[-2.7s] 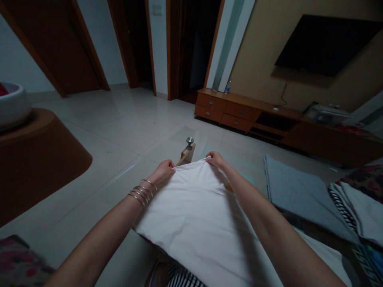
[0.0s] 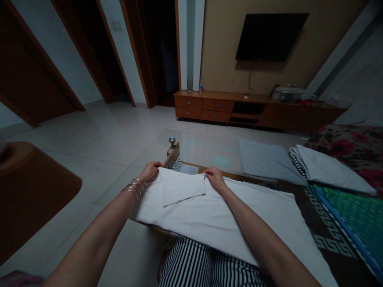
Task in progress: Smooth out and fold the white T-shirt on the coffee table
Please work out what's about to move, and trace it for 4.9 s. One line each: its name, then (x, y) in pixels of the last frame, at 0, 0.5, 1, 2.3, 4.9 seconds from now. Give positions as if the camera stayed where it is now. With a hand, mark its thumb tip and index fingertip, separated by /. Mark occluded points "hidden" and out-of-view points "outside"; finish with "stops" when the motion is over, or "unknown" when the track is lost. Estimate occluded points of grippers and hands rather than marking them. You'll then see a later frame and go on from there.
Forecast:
left hand: (159, 171)/(163, 170) (157, 169)/(159, 168) (148, 179)/(143, 181) (169, 177)/(171, 167) (145, 192)/(133, 189)
right hand: (207, 175)/(203, 174) (214, 174)/(207, 171) (207, 185)/(203, 181) (204, 182)/(201, 177) outside

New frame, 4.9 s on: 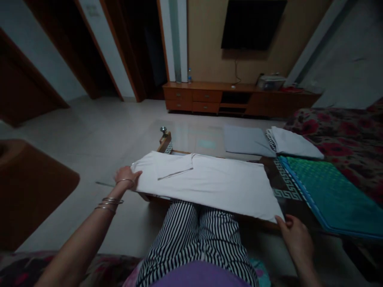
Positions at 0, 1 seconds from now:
left hand: (141, 171)/(129, 170) (124, 173)/(121, 175)

